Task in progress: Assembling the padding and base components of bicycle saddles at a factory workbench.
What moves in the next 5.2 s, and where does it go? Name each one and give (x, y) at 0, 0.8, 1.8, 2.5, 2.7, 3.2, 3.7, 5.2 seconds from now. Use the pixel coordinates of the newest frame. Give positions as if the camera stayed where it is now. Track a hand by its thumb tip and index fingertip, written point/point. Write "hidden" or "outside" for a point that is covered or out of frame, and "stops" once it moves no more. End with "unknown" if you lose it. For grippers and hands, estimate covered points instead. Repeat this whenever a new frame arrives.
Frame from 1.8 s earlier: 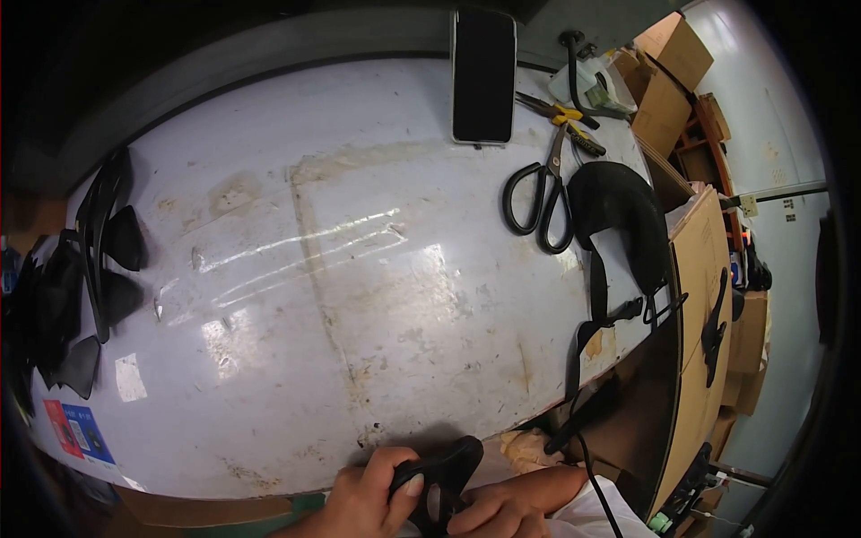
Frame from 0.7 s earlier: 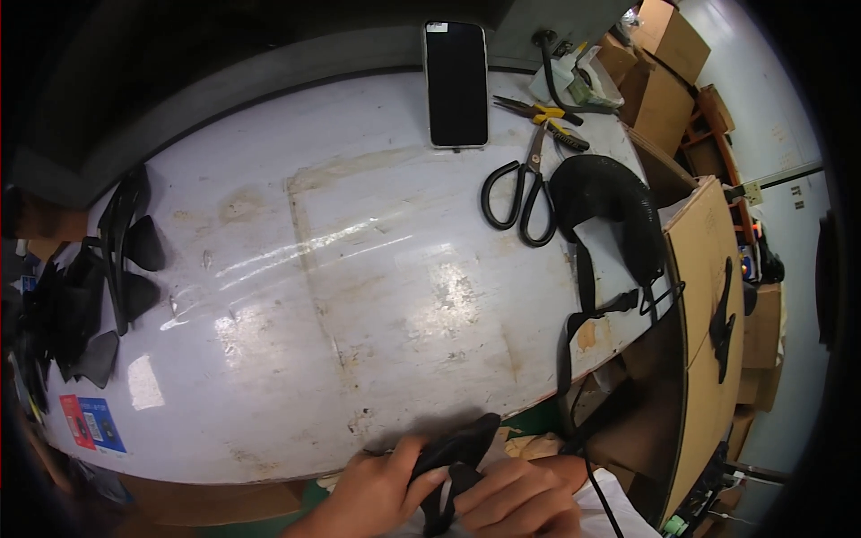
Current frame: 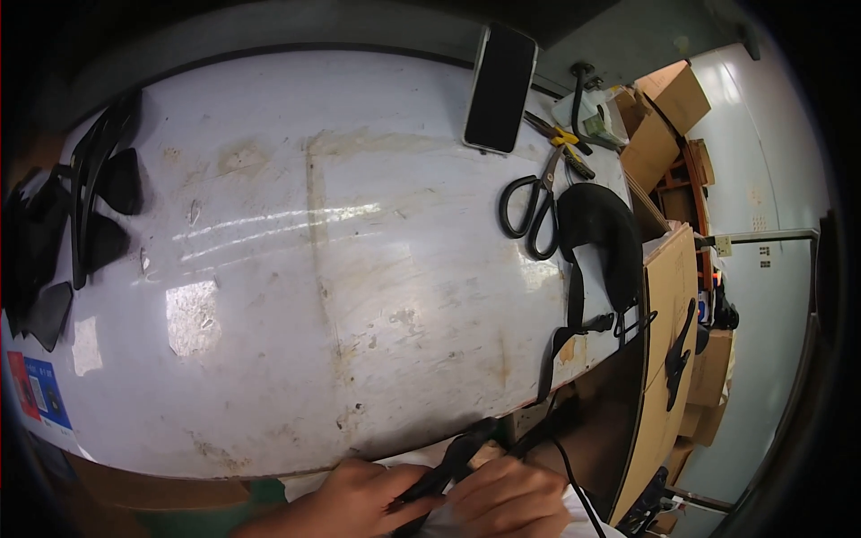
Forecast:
black padded bicycle saddle: (447, 469) (455, 463) (457, 464) (450, 481) (435, 460) (455, 438) (460, 436) (430, 466)
tape-wrapped scraper tool: (463, 475) (436, 500) (437, 506) (584, 485) (571, 442) (527, 489) (557, 472) (467, 494)
left hand: (439, 503)/(431, 479) (421, 501)/(415, 494) (429, 502)/(408, 497) (435, 516)/(442, 488) (428, 500)/(426, 470) (456, 503)/(451, 443) (492, 491)/(475, 437) (437, 512)/(443, 457)
right hand: outside outside outside (516, 523)/(508, 455) (490, 491)/(472, 445) (462, 487)/(484, 434) (478, 501)/(497, 447) outside

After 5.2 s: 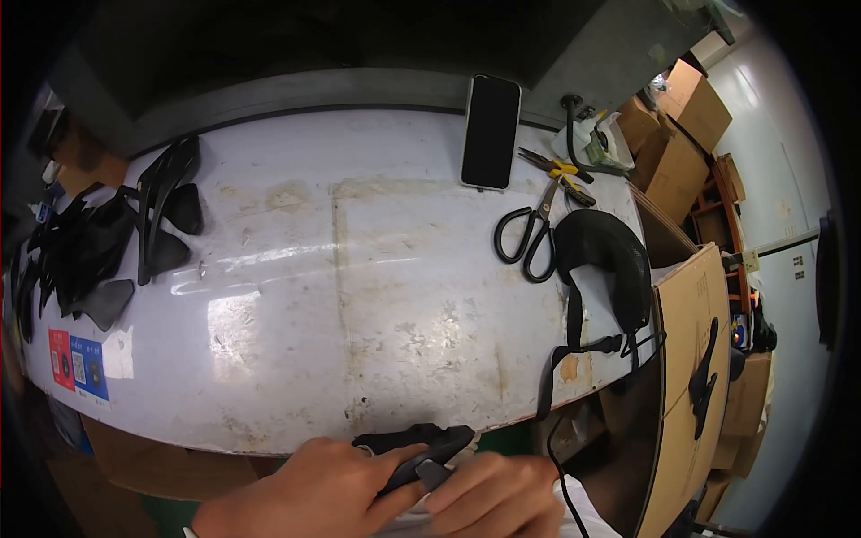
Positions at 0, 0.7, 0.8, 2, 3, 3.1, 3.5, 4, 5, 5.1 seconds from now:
black padded bicycle saddle: (414, 453) (386, 477) (382, 477) (431, 451) (457, 435) (463, 425) (454, 402) (459, 392) (388, 467) (390, 467)
tape-wrapped scraper tool: (436, 475) (439, 484) (439, 485) outside (443, 492) (432, 517) outside outside (365, 452) (363, 449)
left hand: (414, 495)/(429, 449) (346, 535)/(357, 483) outside/(341, 495) outside/(392, 504) (409, 534)/(415, 476) (427, 520)/(431, 462) (441, 506)/(428, 440) (437, 507)/(426, 438) (414, 467)/(417, 445) (414, 471)/(418, 446)

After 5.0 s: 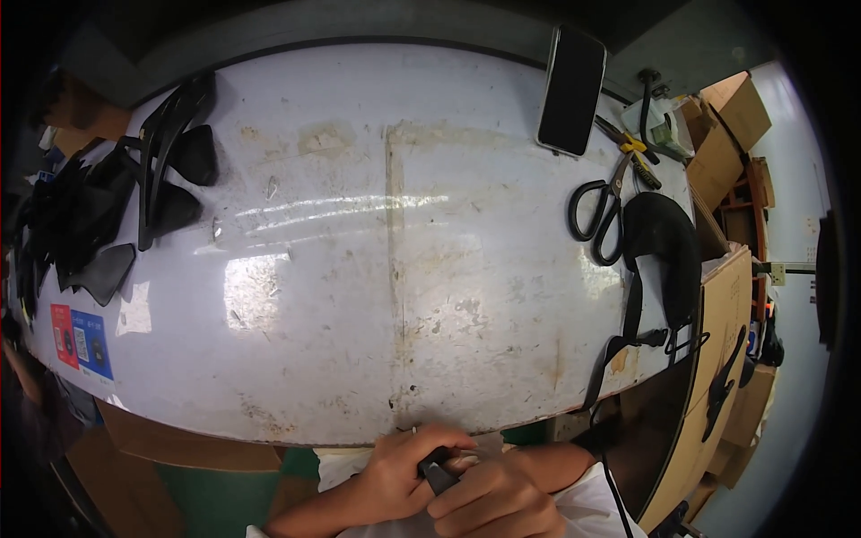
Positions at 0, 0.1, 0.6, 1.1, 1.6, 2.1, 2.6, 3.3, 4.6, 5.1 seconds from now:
black padded bicycle saddle: (433, 461) (435, 460) (437, 461) (433, 467) (424, 467) (423, 465) (444, 464) (455, 518) outside outside
tape-wrapped scraper tool: (443, 480) (442, 479) (447, 477) (474, 470) (553, 483) (566, 486) (580, 469) (536, 289) stops
left hand: (461, 462)/(467, 438) (460, 465)/(467, 439) (463, 463)/(472, 443) (454, 467)/(465, 450) (444, 468)/(456, 448) (437, 464)/(449, 445) (440, 448)/(449, 436) outside (250, 444)/(296, 391) (291, 436)/(296, 406)
right hand: outside outside outside outside outside/(539, 537) outside/(533, 531) (522, 461)/(547, 402) (452, 500)/(457, 473) (415, 511)/(423, 450) (514, 424)/(484, 385)

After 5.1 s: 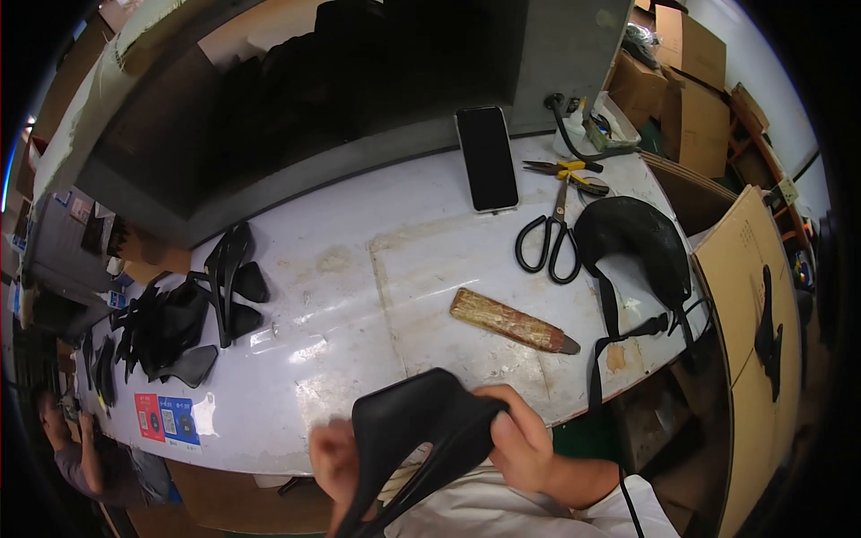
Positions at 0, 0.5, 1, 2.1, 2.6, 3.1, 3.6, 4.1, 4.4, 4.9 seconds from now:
black padded bicycle saddle: (417, 437) (440, 482) (501, 471) hidden (774, 339) (767, 335) stops
black forked saddle padding: (223, 276) (223, 276) (223, 276) (223, 276) (228, 276) (336, 328) (466, 247) (421, 270) (461, 238) (284, 314)
left hand: (335, 452)/(340, 433) (421, 458)/(432, 430) (497, 497)/(491, 480) (362, 476)/(373, 457) (234, 332)/(214, 322) (351, 409)/(367, 402) (235, 173)/(235, 154) (281, 146)/(281, 119) (303, 118)/(303, 94) (286, 278)/(305, 267)
right hand: (492, 423)/(468, 399) (459, 446)/(450, 440) (530, 448)/(509, 442) (409, 496)/(412, 478) (738, 364)/(740, 349) (407, 378)/(402, 336) (535, 261)/(523, 253) (502, 253)/(482, 261) (573, 236)/(539, 236) (381, 127)/(389, 124)

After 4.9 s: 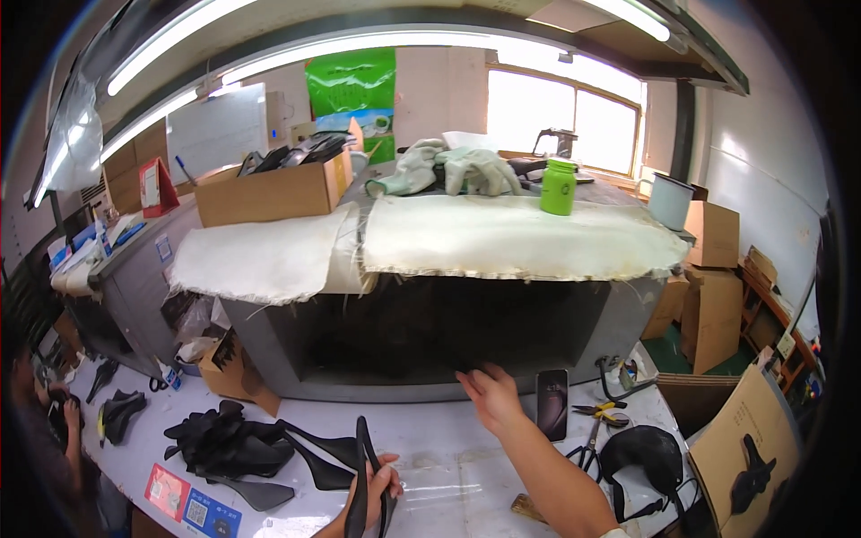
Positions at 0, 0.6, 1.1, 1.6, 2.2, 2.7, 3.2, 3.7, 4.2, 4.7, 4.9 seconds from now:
black forked saddle padding: (367, 487) (361, 485) (361, 487) outside outside outside outside outside outside outside outside
glossy black saddle base: hidden hidden (456, 419) outside outside stops
left hand: (384, 464)/(396, 458) (371, 465)/(386, 486) (370, 458)/(395, 464) (395, 508)/(427, 530) outside/(508, 529) outside/(496, 530) outside outside outside outside outside/(466, 531)
right hand: (477, 370)/(478, 364) (357, 322)/(364, 303) (525, 413)/(528, 396) outside outside/(530, 526) outside outside outside outside outside outside/(496, 528)

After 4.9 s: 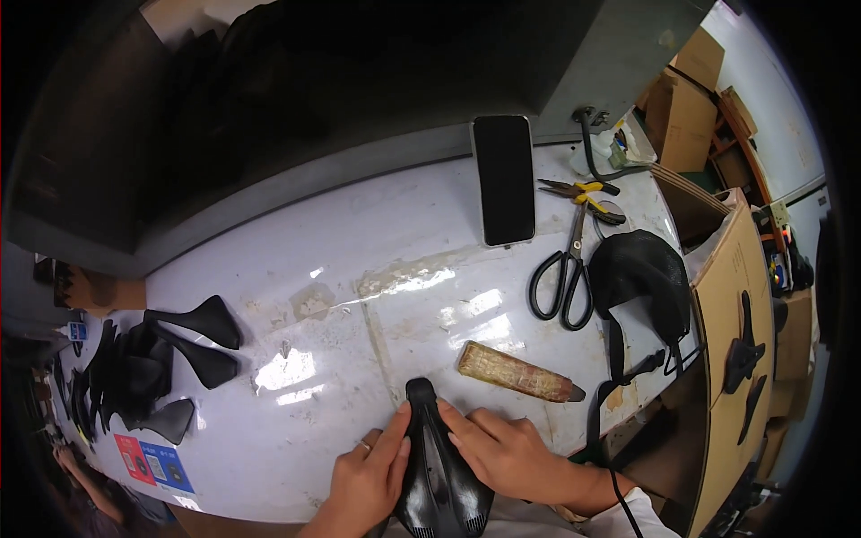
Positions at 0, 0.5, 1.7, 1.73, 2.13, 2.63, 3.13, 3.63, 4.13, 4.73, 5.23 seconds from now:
black forked saddle padding: (435, 457) (434, 466) (468, 457) (467, 456) (461, 460) (460, 461) (462, 460) (460, 456) (454, 455) (445, 452) (442, 449)
glossy black saddle base: (440, 477) (435, 474) (464, 496) (464, 495) (462, 496) (459, 503) (469, 499) (462, 490) (456, 487) (447, 455) (445, 458)
left hand: (402, 451)/(403, 413) (405, 454)/(406, 414) (436, 425)/(419, 369) (435, 423)/(418, 369) (426, 419)/(417, 370) (429, 416)/(416, 367) (427, 417)/(414, 367) (433, 421)/(416, 369) (431, 436)/(412, 375) (457, 534)/(461, 519) outside/(457, 532)
right hand: (459, 449)/(444, 409) (459, 455)/(442, 412) (496, 516)/(481, 485) (491, 510)/(479, 487) outside/(516, 536) (499, 532)/(482, 520) (504, 528)/(481, 507) (494, 525)/(491, 470) (488, 523)/(489, 469) (484, 519)/(484, 464) (482, 516)/(478, 462)

